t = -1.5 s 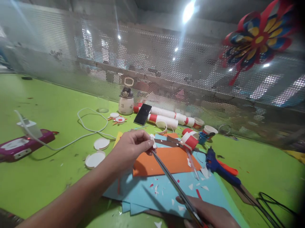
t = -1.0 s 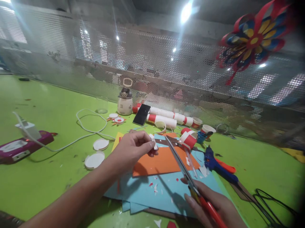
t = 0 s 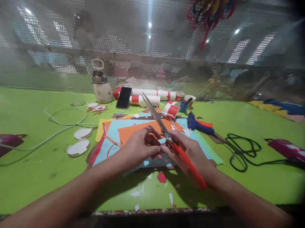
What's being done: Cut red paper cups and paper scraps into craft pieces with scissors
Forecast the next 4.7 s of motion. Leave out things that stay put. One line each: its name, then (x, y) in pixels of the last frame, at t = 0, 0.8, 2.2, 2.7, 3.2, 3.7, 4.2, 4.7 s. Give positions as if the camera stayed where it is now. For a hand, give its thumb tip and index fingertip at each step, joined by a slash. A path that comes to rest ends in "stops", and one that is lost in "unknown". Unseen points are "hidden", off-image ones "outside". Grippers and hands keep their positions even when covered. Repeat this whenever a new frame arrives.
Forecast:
red and yellow handled scissors: (169, 139) (177, 133) (170, 123) (171, 121) (172, 119) (162, 139) (159, 145) (158, 145)
small white paper piece: hidden hidden (116, 139) (127, 127) (121, 116) (103, 152) (124, 127) (128, 132)
orange paper sheet: (139, 132) (139, 132) (145, 134) (147, 129) (144, 124) (130, 150) stops
left hand: (167, 148)/(161, 139) (174, 158)/(163, 151) (120, 137)/(114, 137) (131, 133)/(125, 134) (123, 120)/(120, 120) (105, 157)/(99, 161) (121, 130)/(118, 131) (126, 134)/(120, 134)
right hand: (164, 146)/(161, 139) (169, 144)/(166, 133) (165, 124)/(165, 118) unknown

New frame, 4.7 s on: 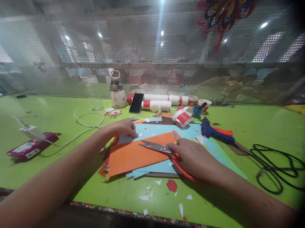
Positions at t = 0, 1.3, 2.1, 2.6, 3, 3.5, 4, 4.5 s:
small white paper piece: (139, 136) hidden (132, 126) (110, 124) stops
small paper cup scrap, white with printed side: (147, 120) (147, 120) (147, 120) (147, 120) (147, 120) (147, 120) (148, 120) (153, 120)
left hand: (137, 137)/(132, 137) (143, 135)/(143, 132) (132, 127)/(132, 128) (115, 120)/(114, 119) (111, 119)/(110, 117) (146, 118)/(145, 116) (149, 117)/(149, 114) (150, 119)/(151, 120)

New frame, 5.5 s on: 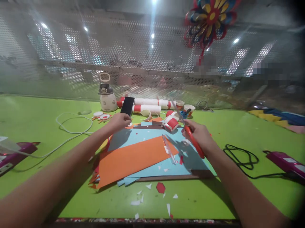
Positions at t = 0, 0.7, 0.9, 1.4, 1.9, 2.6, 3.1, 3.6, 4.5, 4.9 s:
red and yellow handled scissors: (185, 125) (187, 123) (184, 123) (174, 140) (167, 153) (167, 151) (166, 149) (164, 151) stops
cut red and white paper cup with gold emblem: (171, 121) (173, 116) (160, 114) (125, 119) (126, 129) (130, 132) (132, 127) stops
left hand: (135, 122)/(134, 120) (171, 114)/(170, 116) (156, 108)/(154, 112) (124, 108)/(122, 113) (127, 116)/(125, 118) (131, 115)/(130, 121) (133, 121)/(134, 123) (133, 127)/(136, 125) (136, 127)/(139, 126) (135, 127)/(135, 128)
right hand: (178, 128)/(178, 123) (180, 124)/(179, 121) (177, 126)/(176, 123) (171, 146)/(173, 153) (164, 162)/(164, 162) unknown

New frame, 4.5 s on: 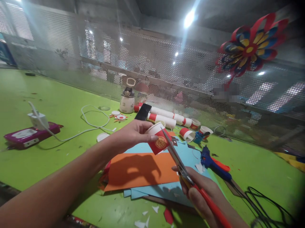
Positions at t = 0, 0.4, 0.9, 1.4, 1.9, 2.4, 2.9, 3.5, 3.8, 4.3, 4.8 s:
red and yellow handled scissors: (183, 174) (184, 174) (184, 175) (184, 176) (181, 178) (181, 182) (182, 188) (177, 191) (177, 190) (178, 188) (178, 187)
cut red and white paper cup with gold emblem: (158, 139) (158, 140) (158, 140) (159, 141) (147, 133) (141, 147) (142, 151) (138, 154) stops
left hand: (162, 139)/(163, 138) (161, 139)/(160, 140) (160, 140)/(159, 139) (159, 139)/(161, 139) (148, 119)/(148, 125) (151, 135)/(145, 141) (154, 138)/(144, 145) (152, 142)/(146, 148) (151, 141)/(147, 147) (152, 140)/(148, 146) (152, 141)/(145, 146)
right hand: (187, 187)/(172, 174) (185, 187)/(173, 176) (183, 189)/(174, 178) (182, 189)/(174, 180) (191, 197)/(174, 186) unknown

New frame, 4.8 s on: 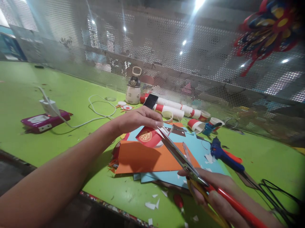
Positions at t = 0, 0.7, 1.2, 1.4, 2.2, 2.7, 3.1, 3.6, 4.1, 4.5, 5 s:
red and yellow handled scissors: (192, 172) (193, 174) (191, 174) (192, 174) (192, 174) (193, 168) (199, 152) (198, 154) (189, 152) (194, 149) (209, 148)
cut red and white paper cup with gold emblem: (151, 136) (151, 137) (151, 138) (151, 139) (152, 140) (153, 131) (168, 131) (180, 135) stops
left hand: (163, 126)/(155, 131) (162, 127)/(157, 133) (161, 127)/(157, 132) (161, 128)/(158, 132) (162, 131)/(158, 135) (161, 118)/(154, 123) (168, 122)/(165, 127) (148, 157)/(148, 152) unknown
right hand: (210, 194)/(182, 174) (209, 192)/(180, 180) (201, 187)/(181, 180) (202, 187)/(181, 182) (203, 181)/(188, 194) (201, 174)/(190, 185) (192, 159)/(190, 157) (189, 156)/(188, 155) (182, 156)/(181, 151) (187, 152)/(183, 148) (197, 154)/(192, 152)

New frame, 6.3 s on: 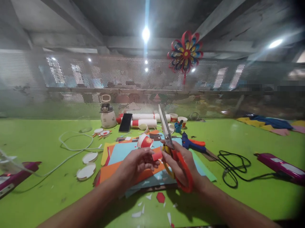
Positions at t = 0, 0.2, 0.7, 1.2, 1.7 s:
red and yellow handled scissors: (170, 144) (171, 147) (164, 147) (159, 157) (159, 157)
small red paper piece: (157, 156) (159, 156) (139, 134) (136, 132) (136, 131)
left hand: (152, 150)/(156, 157) (158, 156)/(157, 159) (141, 137)/(139, 140) (140, 135)/(138, 139) (140, 137)/(141, 139)
right hand: (164, 153)/(161, 144) (163, 155)/(161, 145) (161, 153)/(157, 154) (156, 166)/(156, 169) (158, 161)/(154, 163)

